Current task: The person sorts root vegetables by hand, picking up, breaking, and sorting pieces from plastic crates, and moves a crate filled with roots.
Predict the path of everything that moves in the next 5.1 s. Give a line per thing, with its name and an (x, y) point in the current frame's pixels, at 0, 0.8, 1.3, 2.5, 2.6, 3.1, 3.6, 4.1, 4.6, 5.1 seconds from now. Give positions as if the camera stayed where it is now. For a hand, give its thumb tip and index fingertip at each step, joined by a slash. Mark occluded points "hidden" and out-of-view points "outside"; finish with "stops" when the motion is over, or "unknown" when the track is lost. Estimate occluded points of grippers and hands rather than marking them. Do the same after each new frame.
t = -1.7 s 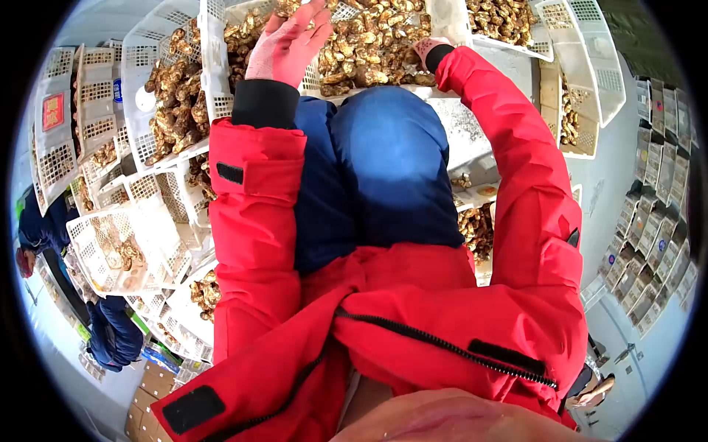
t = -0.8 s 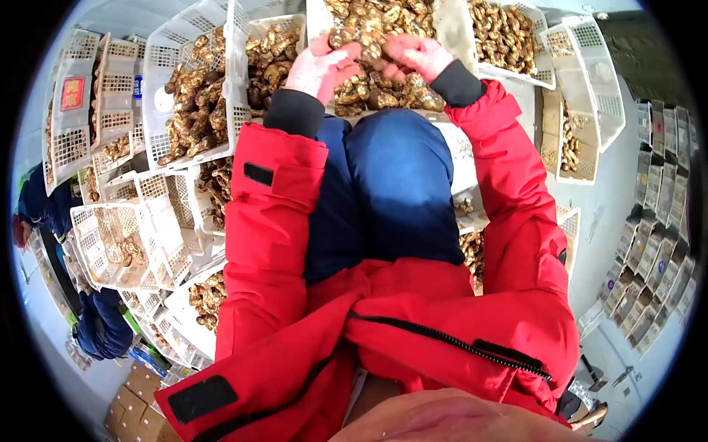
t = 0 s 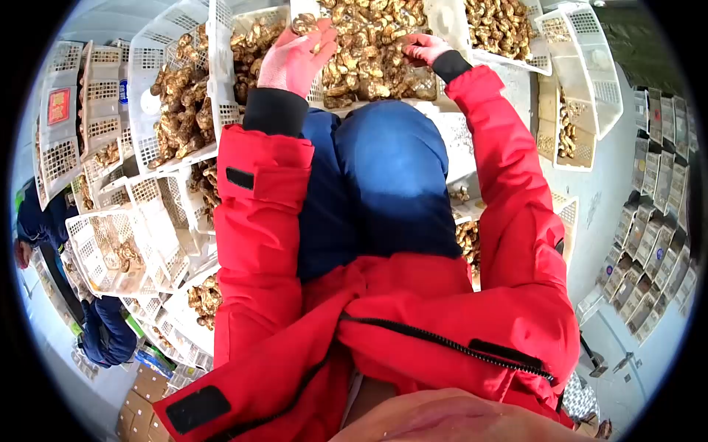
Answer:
handful of brown root pieces: (308, 30) (322, 34) (325, 37) (327, 34) (331, 35) (324, 46) (321, 41) (324, 48) (333, 54) (318, 49)
small knobby brown root: hidden (364, 43) (369, 42) (359, 34) (360, 36) (354, 33) (352, 36) (357, 26) (366, 35) hidden
left hand: (310, 35)/(314, 22) (317, 36)/(329, 24) (317, 37)/(332, 26) (333, 36)/(334, 27) (337, 37)/(335, 25) (325, 39)/(329, 25) (325, 35)/(329, 22) (325, 35)/(333, 24) (338, 39)/(345, 28) (337, 44)/(327, 21)
right hand: (410, 51)/(403, 45) (379, 56)/(370, 29) (388, 59)/(375, 32) (371, 50)/(363, 22) (372, 49)/(362, 24) (362, 47)/(362, 14) (360, 48)/(358, 16) (366, 45)/(359, 20) (369, 53)/(364, 26) (374, 49)/(371, 28)

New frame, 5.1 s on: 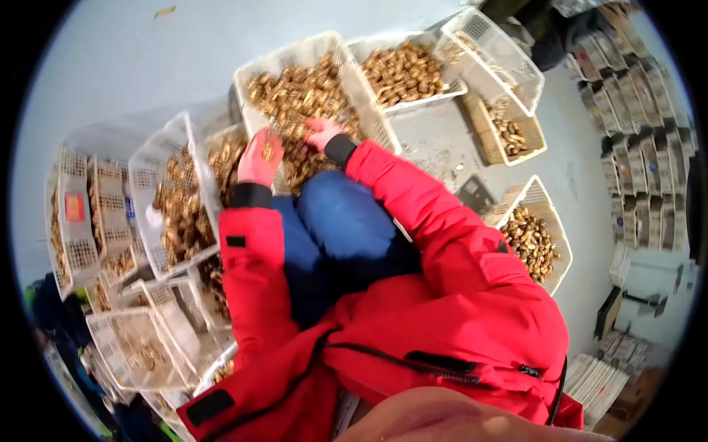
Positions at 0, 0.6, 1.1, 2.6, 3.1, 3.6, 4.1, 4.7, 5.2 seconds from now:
handful of brown root pieces: (267, 149) (253, 139) (255, 152) hidden (248, 161) hidden hidden (226, 200) (232, 185)
pale wide-capped root: hidden hidden hidden (259, 126) (267, 118) (250, 138) (229, 148) (201, 164) (216, 155)
left hand: (277, 143)/(266, 129) (247, 139)/(261, 128) (251, 143)/(255, 132) (235, 149)/(235, 145) (237, 151)/(238, 141) (237, 146)/(232, 149) (192, 219)/(187, 211) (194, 186)/(204, 174) (206, 170)/(202, 158)
right hand: (305, 138)/(300, 124) (327, 140)/(320, 136) (332, 95)/(332, 87) (273, 132)/(275, 115) (269, 126)/(276, 111) (257, 146)/(252, 129) (222, 166)/(215, 158) (221, 159)/(217, 153) (234, 162)/(231, 147)

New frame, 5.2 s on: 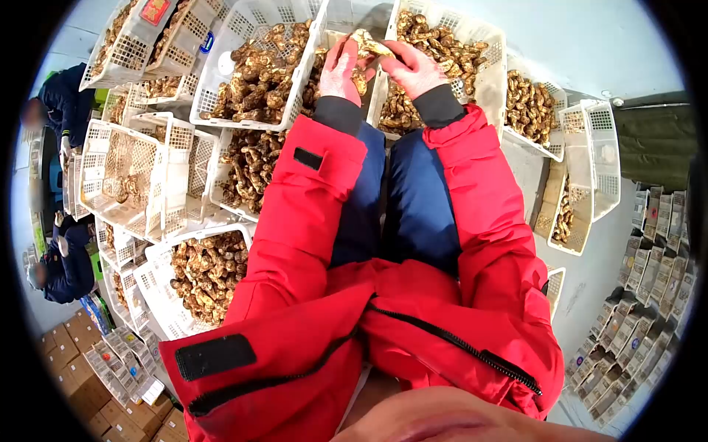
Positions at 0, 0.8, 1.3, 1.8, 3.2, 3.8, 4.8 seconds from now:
handful of brown root pieces: (360, 81) (368, 86) (373, 89) (386, 97) (392, 91) (383, 64) (389, 62)
left hand: (348, 48)/(347, 37) (386, 60)/(386, 56) (369, 56)/(381, 57) (394, 70)/(404, 74) (399, 56)/(405, 67) (372, 48)/(389, 49) (380, 46)/(394, 47)
right hand: (386, 63)/(387, 48) (389, 69)/(391, 46) (405, 50)/(401, 41) (408, 46)/(406, 32) (468, 62)/(464, 57) (446, 72)/(453, 66) (459, 70)/(456, 66)

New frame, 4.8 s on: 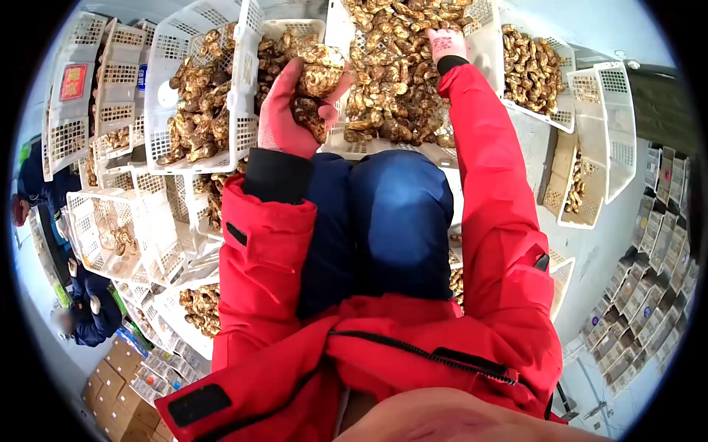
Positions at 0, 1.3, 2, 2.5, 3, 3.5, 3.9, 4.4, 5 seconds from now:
handful of brown root pieces: (314, 85) (298, 106) (292, 81) (289, 86) (293, 83) (300, 88) (297, 89) (291, 86) (280, 91)
left hand: (294, 66)/(317, 58) (259, 71)/(311, 55) (258, 62)/(298, 40) (253, 68)/(292, 45) (257, 68)/(293, 46) (270, 71)/(311, 52) (270, 72)/(311, 57) (258, 70)/(305, 46) (258, 77)/(293, 52)
right hand: (437, 39)/(433, 34) (301, 112)/(288, 68) (432, 50)/(442, 41) (430, 43)/(441, 38) (440, 41)/(438, 28) (446, 35)/(434, 3) (407, 12)/outside (444, 47)/(443, 38) (309, 106)/(300, 65)

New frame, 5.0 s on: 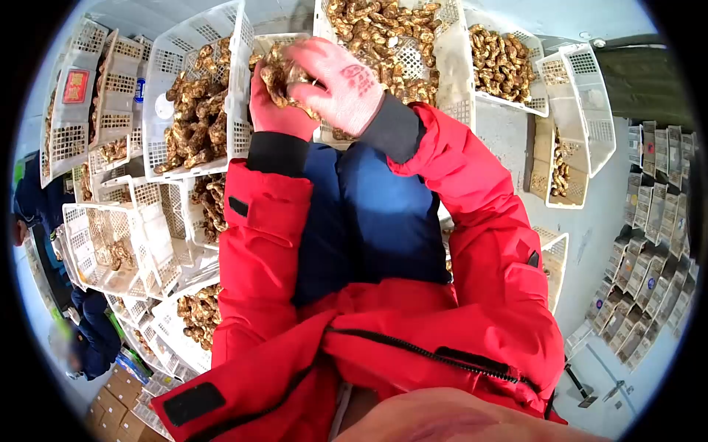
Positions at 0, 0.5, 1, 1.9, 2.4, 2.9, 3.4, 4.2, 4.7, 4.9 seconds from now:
handful of brown root pieces: (281, 77) (279, 76) (278, 78) (278, 78) (278, 78) (279, 75) (281, 75) (275, 78) (274, 77) (294, 72)
short brown root: hidden hidden (393, 40) (400, 48) (408, 36) hidden hidden hidden hidden hidden
left hand: (262, 66)/(292, 45) (247, 64)/(287, 43) (246, 66)/(286, 44) (247, 67)/(284, 44) (247, 66)/(283, 44) (250, 69)/(282, 42) (250, 64)/(288, 42) (249, 72)/(280, 45) (249, 71)/(280, 45) (253, 79)/(286, 50)
right hand: (308, 81)/(300, 50) (354, 42)/(350, 39) (404, 40)/(397, 32) (417, 33)/(392, 30) (402, 40)/(411, 28) (365, 55)/(355, 33) (353, 70)/(353, 58) (365, 86)/(356, 76) (350, 93)/(345, 80) (357, 60)/(353, 57)

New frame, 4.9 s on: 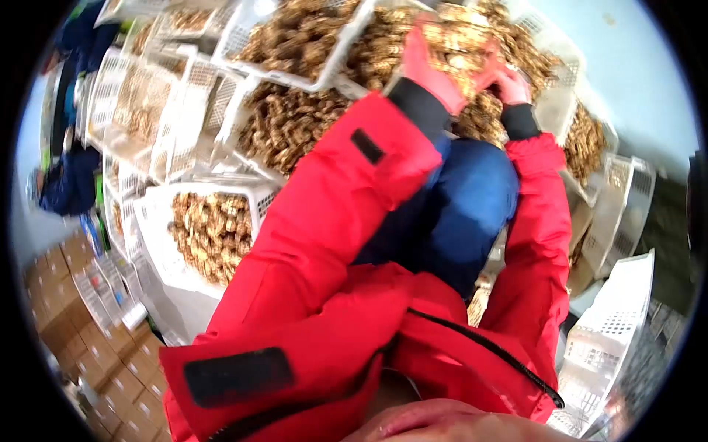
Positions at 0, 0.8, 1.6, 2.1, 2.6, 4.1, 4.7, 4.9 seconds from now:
handful of brown root pieces: (456, 46) (422, 34) (511, 224) (506, 216) (502, 210) stops
left hand: (423, 26)/(469, 25) (444, 34)/(489, 40) (544, 216)/(537, 220) (562, 236)/(554, 236) (486, 41)/(511, 51) (443, 30)/(469, 36) (439, 27)/(462, 34) (439, 26)/(462, 34)
right hand: (490, 69)/(484, 64) (550, 166)/(547, 148) (546, 244)/(550, 231) (520, 229)/(509, 220) (546, 235)/(542, 222) (551, 234)/(543, 221) (540, 210)/(534, 198) (537, 209)/(531, 198)

